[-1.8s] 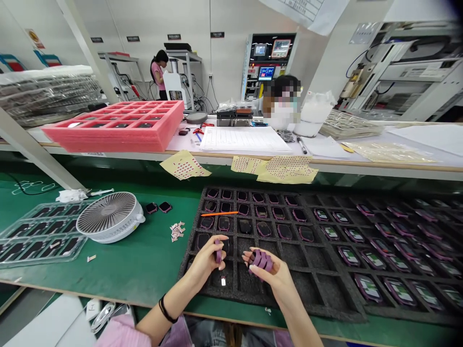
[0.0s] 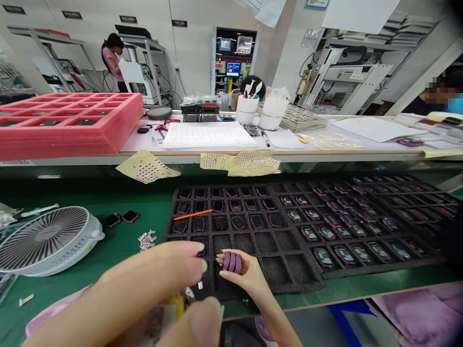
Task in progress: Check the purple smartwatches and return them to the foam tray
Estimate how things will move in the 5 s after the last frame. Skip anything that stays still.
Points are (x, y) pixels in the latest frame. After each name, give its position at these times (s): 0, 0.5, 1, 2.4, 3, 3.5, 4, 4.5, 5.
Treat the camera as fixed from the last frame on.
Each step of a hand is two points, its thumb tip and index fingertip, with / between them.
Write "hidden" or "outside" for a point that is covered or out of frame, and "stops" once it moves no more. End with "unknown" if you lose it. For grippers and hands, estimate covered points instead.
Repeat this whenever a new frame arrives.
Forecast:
purple smartwatch: hidden hidden hidden (247, 257) (258, 241) (240, 244) (222, 248) stops
stack of purple smartwatches: (231, 262) (232, 263) (233, 265) (260, 261) (286, 237) (275, 241) (264, 246) stops
stack of purple smartwatches: hidden hidden hidden hidden hidden hidden (197, 251) (188, 244) (173, 251)
right hand: (221, 276)/(221, 254) (221, 276)/(221, 254) (222, 276)/(221, 254) (252, 262)/(242, 249) (280, 232)/(276, 225) (273, 247)/(265, 232) (268, 247)/(263, 228) (290, 244)/(284, 231) (285, 247)/(278, 236)

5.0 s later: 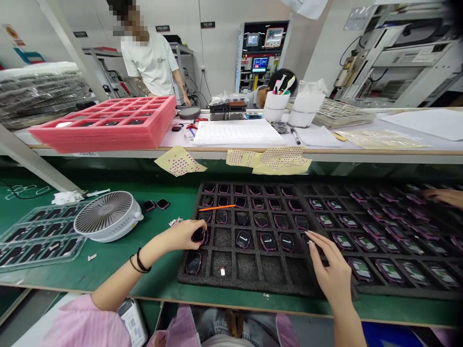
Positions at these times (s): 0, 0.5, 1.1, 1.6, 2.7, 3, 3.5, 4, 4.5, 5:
stack of purple smartwatches: (200, 235) (193, 249) (194, 263) (215, 257) (228, 250) (231, 253) (233, 255) (220, 272) (233, 254) (240, 239)
left hand: (199, 243)/(207, 234) (196, 256)/(203, 246) (193, 273)/(202, 260) (215, 269)/(220, 242) (207, 261)/(218, 258) (210, 262)/(220, 259) (222, 269)/(223, 263) (202, 252)/(199, 245) (182, 220)/(179, 222) (229, 229)/(228, 224)
right hand: (312, 246)/(305, 235) (301, 248)/(293, 238) (243, 260)/(232, 252) (212, 253)/(209, 237) (228, 237)/(213, 234) (229, 238)/(211, 237) (229, 243)/(220, 251) (218, 258)/(209, 245) (232, 242)/(221, 231) (244, 232)/(244, 213)

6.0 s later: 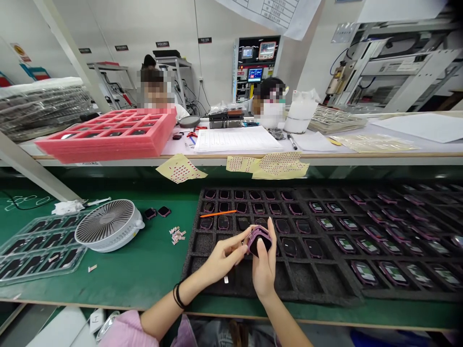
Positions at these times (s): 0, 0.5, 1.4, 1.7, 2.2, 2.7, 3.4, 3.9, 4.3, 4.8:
stack of purple smartwatches: (259, 242) (241, 243) (247, 242) (254, 242) (261, 241) (260, 238) (248, 246) (243, 268) (246, 277) (278, 266)
left hand: (249, 249)/(251, 228) (222, 258)/(233, 239) (228, 231)/(230, 231) (247, 236)/(248, 239) (252, 244)/(257, 226) (256, 263)/(252, 228) (248, 251)/(256, 235) (245, 274)/(255, 257) (246, 281)/(259, 268) (247, 259)/(255, 239)
right hand: (260, 241)/(270, 222) (244, 241)/(250, 222) (250, 237)/(254, 219) (256, 238)/(260, 220) (262, 241)/(273, 223) (260, 236)/(273, 217) (248, 245)/(252, 219) (239, 274)/(236, 261) (239, 289)/(236, 269) (269, 274)/(265, 257)

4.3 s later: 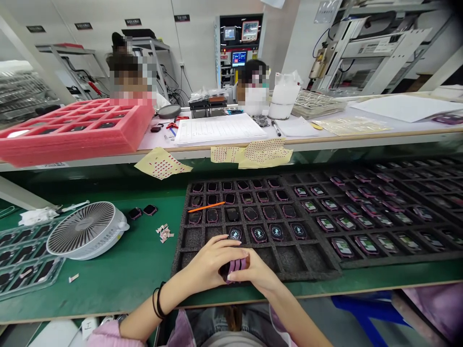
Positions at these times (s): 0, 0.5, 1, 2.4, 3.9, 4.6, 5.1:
stack of purple smartwatches: (234, 268) (264, 254) (271, 249) (300, 250) (320, 256) (322, 256) (307, 249)
left hand: (234, 272)/(247, 257) (235, 251)/(242, 230) (229, 254)/(242, 238) (276, 238)/(276, 223) (286, 229)/(287, 218) (271, 227)/(274, 218) (259, 242)/(261, 228)
right hand: (227, 281)/(224, 262) (256, 263)/(252, 246) (263, 255)/(261, 239) (291, 253)/(290, 240) (312, 256)/(310, 244) (312, 255)/(310, 244) (297, 251)/(297, 239)

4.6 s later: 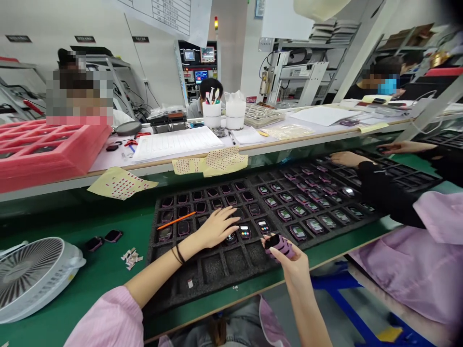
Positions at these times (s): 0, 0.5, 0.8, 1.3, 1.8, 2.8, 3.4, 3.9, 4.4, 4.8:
stack of purple smartwatches: (279, 246) (267, 242) (265, 241) (226, 247) (179, 270) (163, 267) (169, 255) stops
left hand: (237, 229)/(241, 220) (228, 246)/(231, 232) (222, 245)/(228, 229) (218, 274)/(221, 230) (181, 285)/(188, 256) (162, 307)/(174, 281) (135, 287)/(145, 272) unknown
right hand: (270, 247)/(269, 237) (258, 246)/(259, 235) (255, 245)/(257, 235) (222, 250)/(219, 242) (170, 278)/(172, 271) (175, 258)/(173, 243) (205, 251)/(197, 244) (215, 247)/(207, 244) (206, 258)/(213, 262) (206, 256)/(210, 259)

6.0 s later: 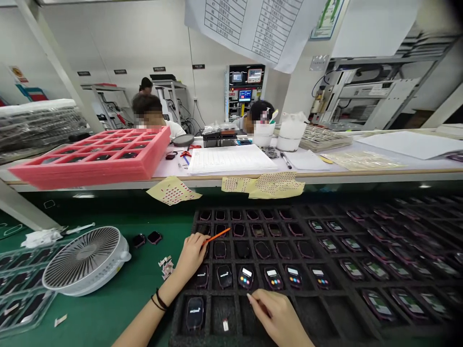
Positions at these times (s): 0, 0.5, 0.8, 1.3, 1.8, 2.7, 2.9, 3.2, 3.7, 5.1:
orange stick tool: (216, 236) (215, 236) (215, 235) (216, 234) (216, 233) (217, 234) (213, 231) (211, 231) (215, 234) (228, 278)
left hand: (206, 242)/(211, 240) (207, 242)/(210, 239) (206, 243)/(211, 239) (206, 242)/(210, 239) (207, 242)/(210, 238) (207, 241)/(210, 238) (204, 239)/(209, 232) (201, 239)/(207, 232) (206, 236)/(208, 237) (219, 288)/(226, 281)
right hand: (252, 296)/(258, 315) (252, 296)/(258, 313) (252, 296)/(258, 313) (252, 296)/(259, 313) (252, 295)/(257, 310) (252, 295)/(255, 310) (253, 295)/(255, 310) (253, 297)/(255, 311) (250, 300)/(253, 310) (312, 265)/(322, 275)

